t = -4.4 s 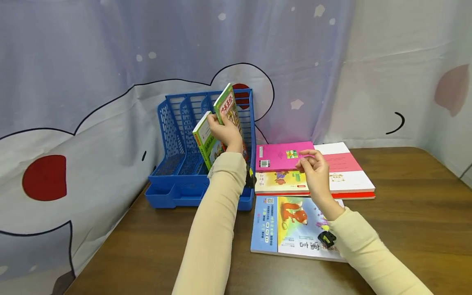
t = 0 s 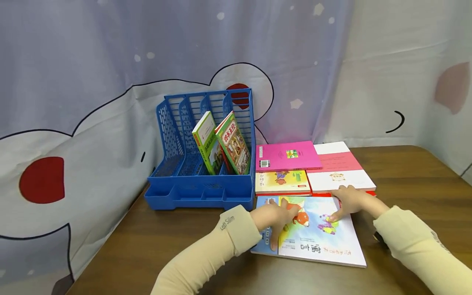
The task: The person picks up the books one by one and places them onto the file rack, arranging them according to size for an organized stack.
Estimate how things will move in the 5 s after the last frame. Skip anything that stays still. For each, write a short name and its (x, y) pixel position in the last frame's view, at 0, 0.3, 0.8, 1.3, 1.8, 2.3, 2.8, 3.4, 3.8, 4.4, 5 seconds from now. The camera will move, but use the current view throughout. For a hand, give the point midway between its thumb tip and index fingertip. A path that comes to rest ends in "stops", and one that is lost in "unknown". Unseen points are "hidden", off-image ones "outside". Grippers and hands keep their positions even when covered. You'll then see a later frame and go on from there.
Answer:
lavender and blue book with a fox on the cover: (306, 229) (306, 224) (312, 200) (312, 186) (319, 169) (317, 158) (315, 149) (304, 131) (294, 123) (288, 124) (288, 127)
left hand: (284, 228) (286, 226) (288, 186) (288, 165) (291, 168) (293, 172) (294, 167) (287, 156) (279, 151) (274, 151) (274, 154)

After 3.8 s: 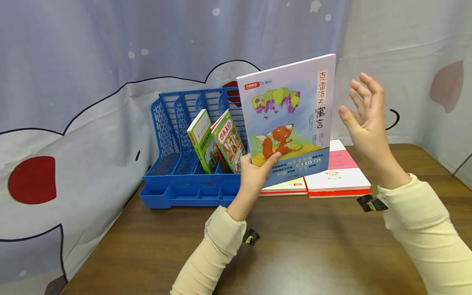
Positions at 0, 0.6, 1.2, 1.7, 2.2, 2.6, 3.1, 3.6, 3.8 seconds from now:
lavender and blue book with a fox on the cover: (289, 122) (283, 123) (284, 126) (284, 128) (289, 130) (290, 131) (290, 132) (291, 123) (287, 116)
left hand: (275, 150) (270, 150) (270, 153) (271, 153) (255, 142) (252, 117) (257, 117) (259, 105) (256, 99)
right hand: (343, 94) (319, 127) (310, 139) (312, 138) (317, 142) (317, 143) (316, 143) (316, 137) (315, 135)

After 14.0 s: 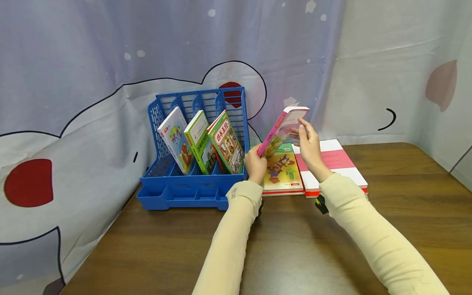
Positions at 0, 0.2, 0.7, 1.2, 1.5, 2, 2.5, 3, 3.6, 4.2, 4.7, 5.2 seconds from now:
pink book with a deer on the cover: (281, 133) (279, 128) (281, 124) (269, 122) (270, 121) (275, 130) (281, 137) (283, 141) (289, 146) (289, 150) (286, 150) (274, 137)
left hand: (262, 148) (262, 151) (262, 149) (260, 145) (261, 145) (263, 150) (266, 156) (268, 159) (261, 141) (261, 128) (259, 129) (246, 118)
right hand: (295, 122) (297, 125) (305, 129) (303, 130) (299, 129) (291, 138) (294, 144) (296, 147) (300, 152) (299, 157) stops

